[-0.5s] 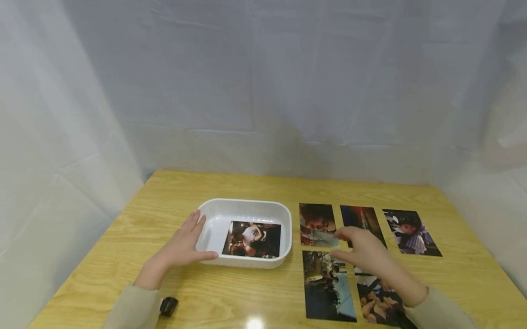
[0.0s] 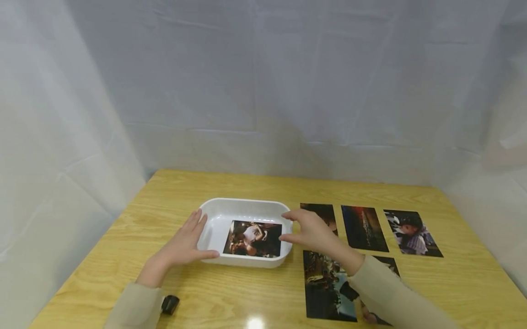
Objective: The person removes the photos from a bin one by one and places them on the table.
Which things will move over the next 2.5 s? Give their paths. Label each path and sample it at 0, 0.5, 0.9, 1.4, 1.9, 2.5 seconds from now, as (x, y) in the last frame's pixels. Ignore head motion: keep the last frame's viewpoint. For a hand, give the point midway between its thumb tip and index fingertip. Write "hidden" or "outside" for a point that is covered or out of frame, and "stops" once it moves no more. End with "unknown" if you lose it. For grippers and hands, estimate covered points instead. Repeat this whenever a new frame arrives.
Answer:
right hand: (274, 225) (251, 224) (246, 234) (250, 238) (252, 236) (251, 219)

